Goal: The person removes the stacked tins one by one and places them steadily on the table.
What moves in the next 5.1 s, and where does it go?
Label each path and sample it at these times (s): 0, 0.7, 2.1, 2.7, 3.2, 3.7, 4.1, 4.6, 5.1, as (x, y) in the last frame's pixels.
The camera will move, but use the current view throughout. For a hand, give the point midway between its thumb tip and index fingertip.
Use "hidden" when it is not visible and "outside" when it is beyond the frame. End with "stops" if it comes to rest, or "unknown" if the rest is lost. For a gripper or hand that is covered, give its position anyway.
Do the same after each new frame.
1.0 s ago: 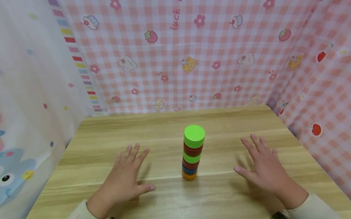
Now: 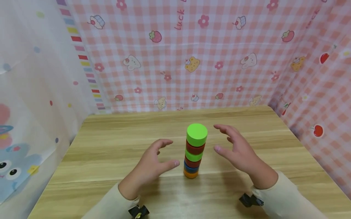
green round tin: (197, 134) (197, 134) (197, 134) (203, 129) (209, 124) stops
left hand: (176, 149) (190, 141) (199, 140) stops
right hand: (210, 134) (197, 125) (193, 131) (199, 126) (204, 121) stops

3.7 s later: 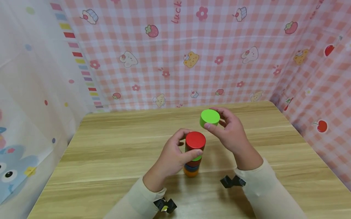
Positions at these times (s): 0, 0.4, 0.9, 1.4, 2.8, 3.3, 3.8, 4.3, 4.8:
green round tin: (210, 119) (211, 118) (210, 118) (210, 120) (209, 124) (208, 126) (208, 127) (207, 129) (206, 131)
right hand: (204, 116) (205, 116) (205, 116) (206, 117) (205, 121) (204, 123) (205, 124) (204, 126) (203, 130)

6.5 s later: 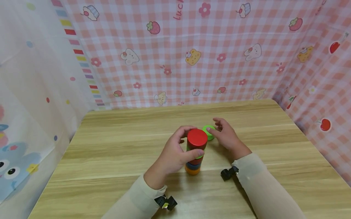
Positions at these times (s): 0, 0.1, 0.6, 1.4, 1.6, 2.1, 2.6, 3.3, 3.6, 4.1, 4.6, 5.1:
red round tin: (197, 139) (197, 139) (197, 139) (197, 139) (197, 139) (197, 139) (197, 139) (202, 135) (206, 131) (213, 125) (217, 121) (221, 121)
left hand: (199, 137) (198, 137) (199, 140) (200, 142) (200, 142) (200, 142) (201, 141) (200, 144) stops
right hand: (208, 122) (209, 120) (209, 113) (196, 129) (194, 133) (192, 138) (192, 139) (196, 133) (199, 129) (206, 123) (211, 120) (215, 118)

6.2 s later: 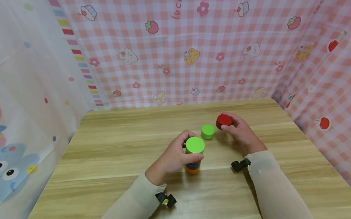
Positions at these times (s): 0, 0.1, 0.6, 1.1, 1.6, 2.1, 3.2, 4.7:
red round tin: (224, 122) (224, 122) (225, 122) (226, 124) (225, 125) (223, 127) stops
right hand: (218, 119) (219, 119) (220, 119) (220, 121) (219, 122) (217, 125) (219, 128) (221, 108)

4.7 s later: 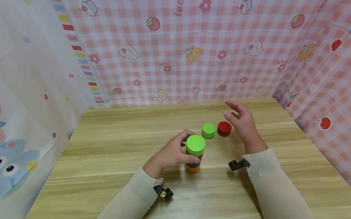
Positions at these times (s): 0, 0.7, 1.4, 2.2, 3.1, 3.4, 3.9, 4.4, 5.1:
green round tin: (195, 145) (195, 145) (195, 145) (195, 145) (197, 143) (198, 141) (202, 137) (208, 131) (216, 125)
right hand: (223, 107) (201, 122) (193, 140) (191, 145) (192, 142) (193, 140) (197, 135) (203, 131) (209, 124)

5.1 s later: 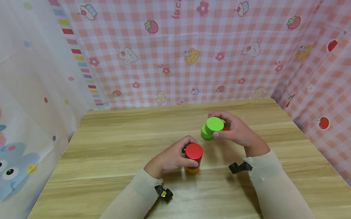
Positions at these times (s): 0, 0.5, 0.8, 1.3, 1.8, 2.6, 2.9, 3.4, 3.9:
green round tin: (214, 126) (220, 122) (225, 120) (232, 118) (236, 119) (239, 120) (240, 121) (240, 123) (239, 126)
right hand: (208, 125) (214, 121) (219, 119) (226, 116) (229, 117) (233, 118) (233, 119) (234, 121) (233, 122)

